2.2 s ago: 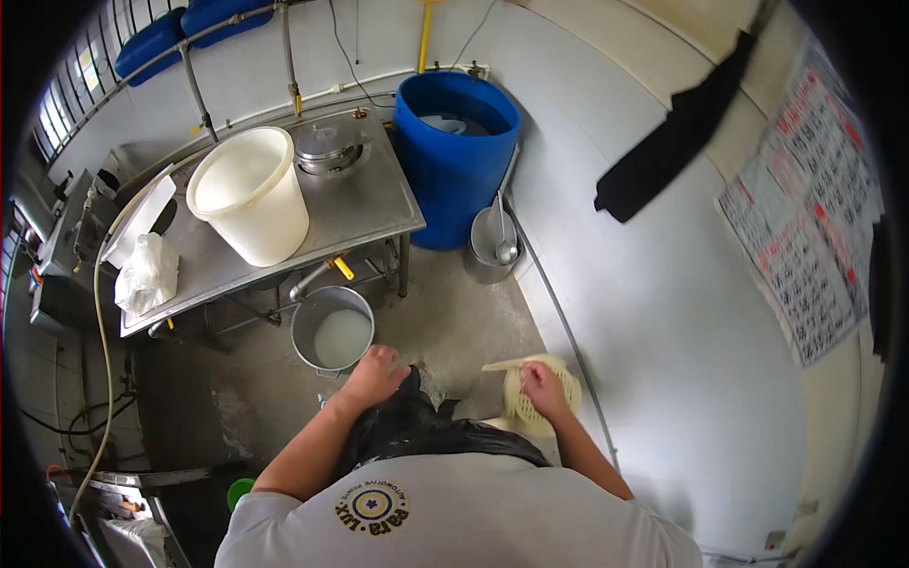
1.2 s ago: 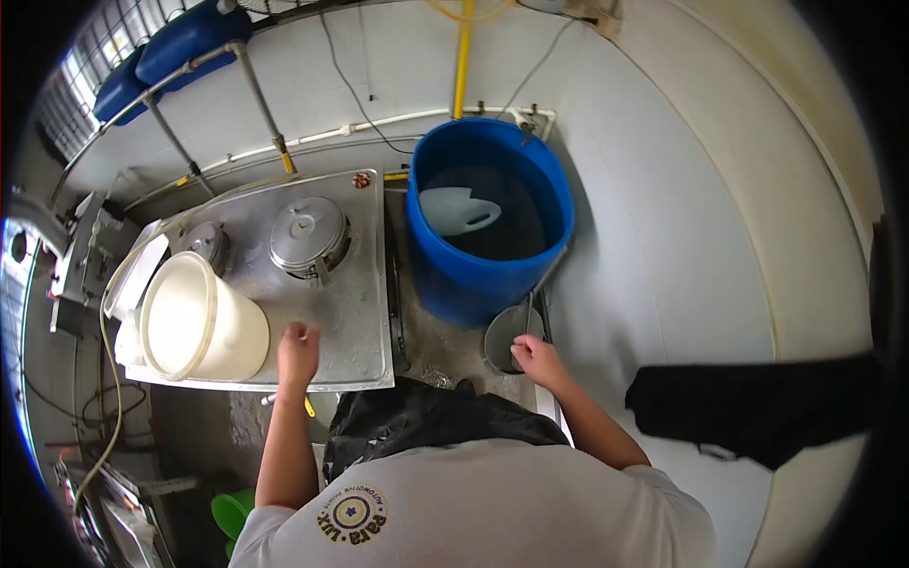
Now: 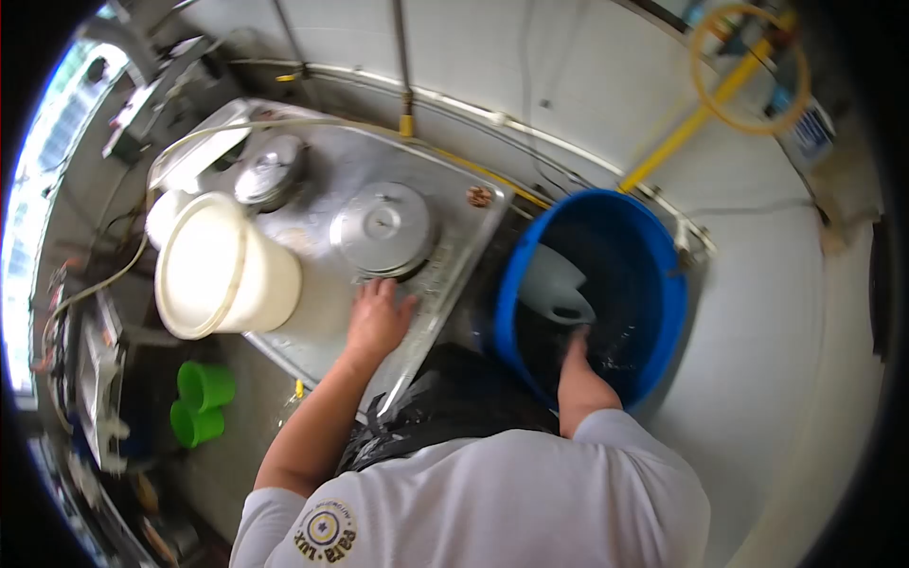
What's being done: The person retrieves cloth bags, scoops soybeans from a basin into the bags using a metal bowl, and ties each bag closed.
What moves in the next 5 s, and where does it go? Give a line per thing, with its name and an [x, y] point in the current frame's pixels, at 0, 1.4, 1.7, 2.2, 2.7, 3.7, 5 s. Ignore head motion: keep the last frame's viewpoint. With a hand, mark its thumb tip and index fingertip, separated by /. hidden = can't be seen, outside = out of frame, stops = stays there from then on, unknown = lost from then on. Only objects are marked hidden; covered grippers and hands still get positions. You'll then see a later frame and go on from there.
white cut plastic jug scoop: [554, 287] [589, 275] stops
long cream rubber hose: [213, 131] [213, 131] [213, 131] [238, 111] [194, 149] [274, 246] [391, 339]
left hand: [410, 300]/[392, 282] [398, 292]/[378, 273] [374, 311]/[371, 283] [373, 305]/[371, 280] [369, 303]/[365, 286] [329, 214]/[344, 217] [118, 470]/[129, 475]
right hand: [586, 322]/[569, 325] [541, 259]/[533, 227] [522, 240]/[529, 226] [379, 146]/[385, 123] [400, 159]/[399, 153] [557, 210]/[557, 208] [618, 165]/[604, 160]

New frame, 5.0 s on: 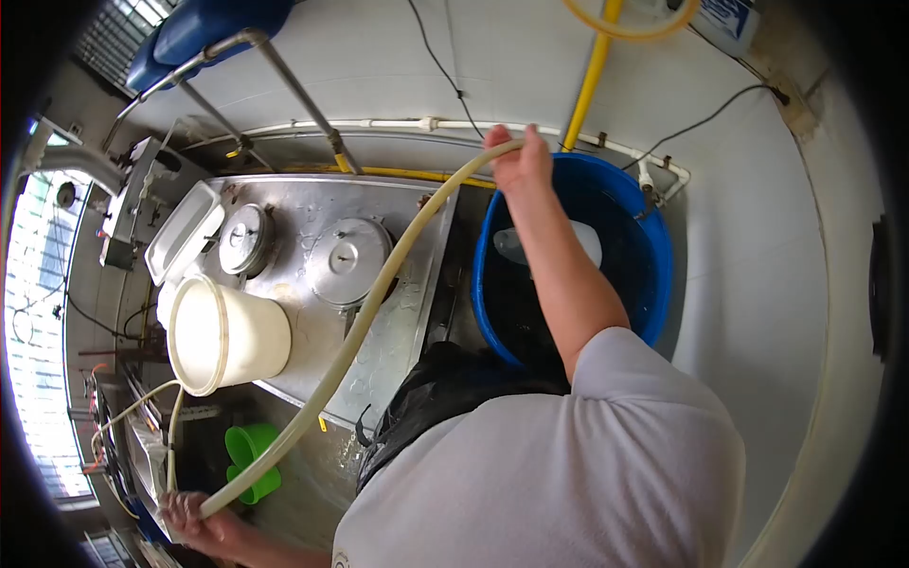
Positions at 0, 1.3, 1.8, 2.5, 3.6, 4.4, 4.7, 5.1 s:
long cream rubber hose: [341, 362] [427, 355] [428, 358] [239, 392] stops
left hand: [159, 507]/[166, 509] [249, 344]/[266, 345] [255, 342]/[270, 345] [296, 373]/[308, 370] [330, 405]/[326, 399] [339, 419]/[337, 413] [338, 438]/[335, 429] [315, 516]/[316, 508]
right hand: [526, 128]/[510, 129] [611, 223]/[608, 232] [617, 212]/[617, 223] [681, 192]/[671, 207] [645, 179]/[646, 182] [647, 173]/[651, 184] [638, 167]/[637, 166] [323, 430]/[319, 424]

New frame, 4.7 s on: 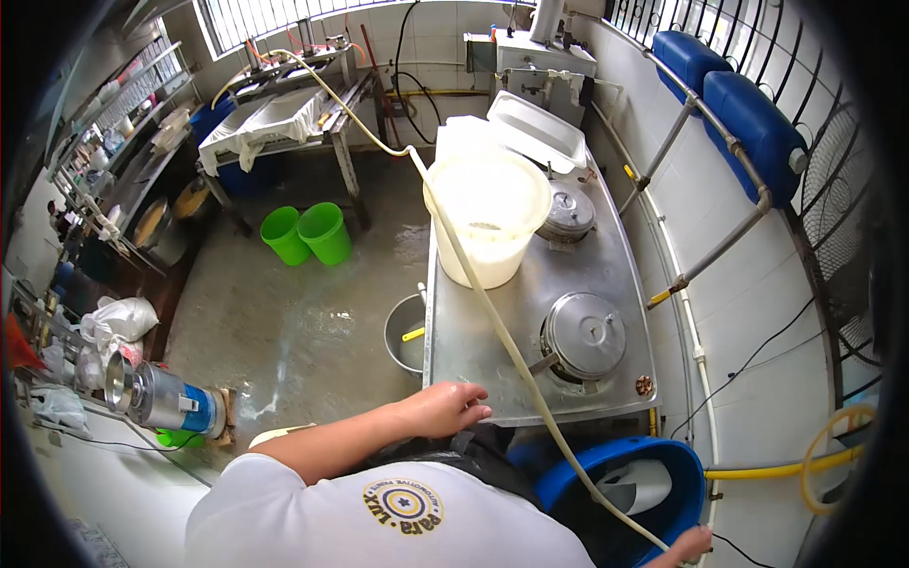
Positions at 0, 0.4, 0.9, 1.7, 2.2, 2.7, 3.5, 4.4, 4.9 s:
white plastic bag: hidden hidden [60, 407] [60, 407] [60, 407] [60, 407] [60, 407] [60, 408] [76, 423]
left hand: [488, 413]/[483, 400] [357, 386]/[363, 383] [226, 380]/[230, 382] [155, 286]/[158, 285] [147, 269]/[150, 268] [113, 248]/[114, 251] [91, 267]/[93, 272] [73, 417]/[75, 425] [99, 424]/[100, 427]
right hand: [704, 532]/[704, 531] [495, 399]/[498, 391] [282, 364]/[285, 350] [269, 278]/[278, 276] [231, 250]/[240, 249] [178, 229]/[185, 231] [142, 209]/[146, 212] [90, 290]/[92, 291] [88, 287]/[90, 287]

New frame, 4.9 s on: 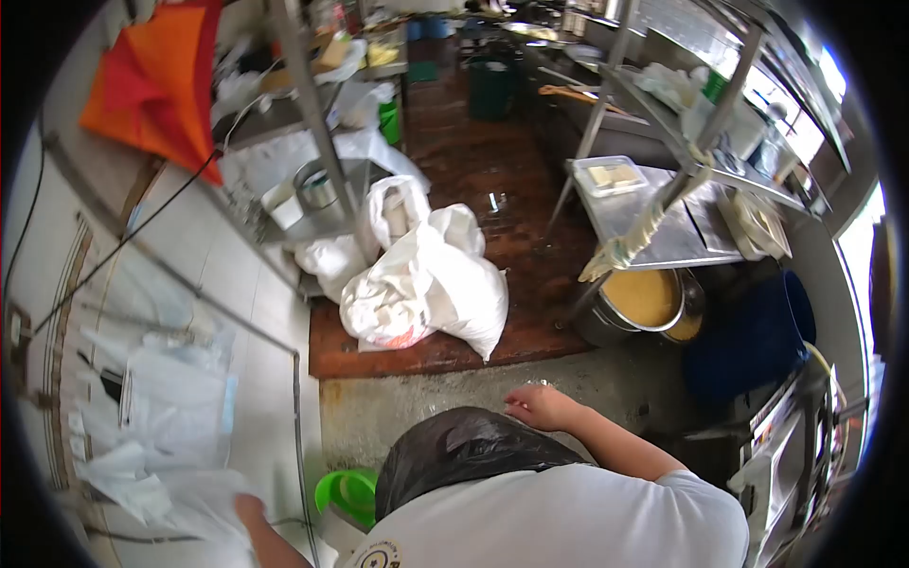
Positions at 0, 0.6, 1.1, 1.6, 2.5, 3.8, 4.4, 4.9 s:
white plastic bag: [199, 504] [484, 368] [575, 389] [680, 391] [706, 292] [747, 266] [744, 271] [748, 276]
left hand: [250, 495]/[247, 494] [524, 421]/[521, 417] [526, 369]/[523, 354] [648, 346]/[653, 351] [690, 259]/[690, 266] [740, 280]/[738, 261] [703, 258]/[699, 249] [722, 280]/[713, 271]
right hand: [509, 411]/[510, 401] [503, 367]/[490, 363] [596, 391]/[586, 386] [688, 394]/[666, 399] [756, 311]/[755, 316] [762, 282]/[760, 284] [763, 283]/[757, 283] [773, 269]/[764, 270]

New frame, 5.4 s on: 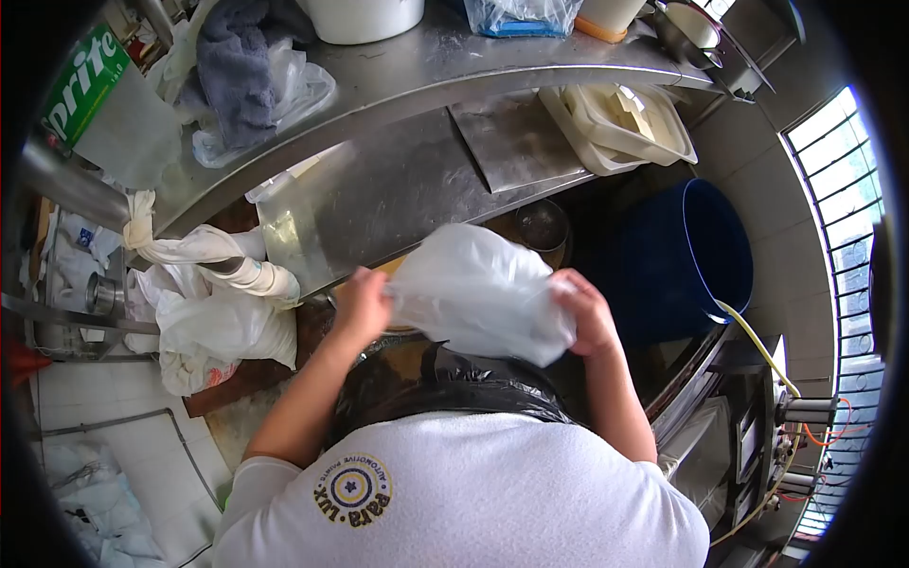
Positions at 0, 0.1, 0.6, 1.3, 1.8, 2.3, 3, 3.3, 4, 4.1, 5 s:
white plastic bag: [480, 291] [454, 292] [432, 310] [399, 264] [424, 196] [412, 208] [412, 208] [412, 208] [408, 183] [405, 177] [409, 170]
clear plastic tub of tofu: [291, 173] [291, 173] [291, 173] [291, 173] [291, 173] [302, 143] [285, 154] [292, 155] [260, 161] stops
left hand: [387, 296]/[383, 274] [354, 267]/[354, 260] [336, 288]/[337, 284] [322, 265]/[318, 271] [349, 209]/[326, 205] [320, 136]/[304, 122] [319, 143]/[320, 119] [327, 127]/[318, 108] [487, 217]/[472, 178] [483, 218]/[471, 178] [466, 224]/[457, 186]
right hand: [555, 293]/[543, 281] [519, 352]/[509, 312] [505, 338]/[488, 313] [468, 225]/[471, 211] [477, 199]/[515, 164] [541, 388]/[548, 389] [516, 391]/[524, 394] [516, 381]/[523, 385] [520, 306]/[523, 312] [525, 278]/[527, 280] [544, 227]/[554, 225]

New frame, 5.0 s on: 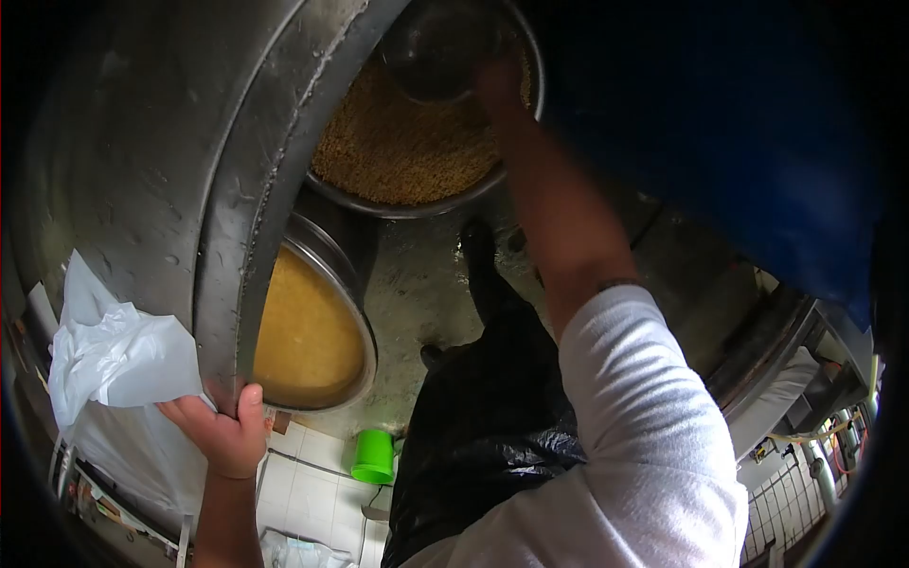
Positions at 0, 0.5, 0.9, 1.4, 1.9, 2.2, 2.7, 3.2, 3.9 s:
white plastic bag: [125, 372] [126, 379] [125, 385] [127, 380] [145, 381] [157, 427] [118, 425] [159, 402] [107, 384]
small metal bowl: [440, 45] [429, 32] [433, 82] [402, 86] [440, 172] [482, 410] [244, 484] [142, 490] [88, 436]
left hand: [251, 389]/[164, 359] [242, 389]/[163, 363] [245, 395]/[172, 362] [244, 384]/[168, 357] [228, 415]/[160, 407] [267, 538]/[185, 518] outside/[183, 566] [165, 538]/[163, 512] [278, 511]/[259, 495]
right hand: [470, 55]/[490, 36] [471, 39]/[465, 3] [466, 87]/[475, 70] [444, 104]/[446, 100] [504, 227]/[502, 208] [555, 466]/[547, 426] [322, 537]/[297, 498] [129, 517]/[80, 497] outside/[229, 499]

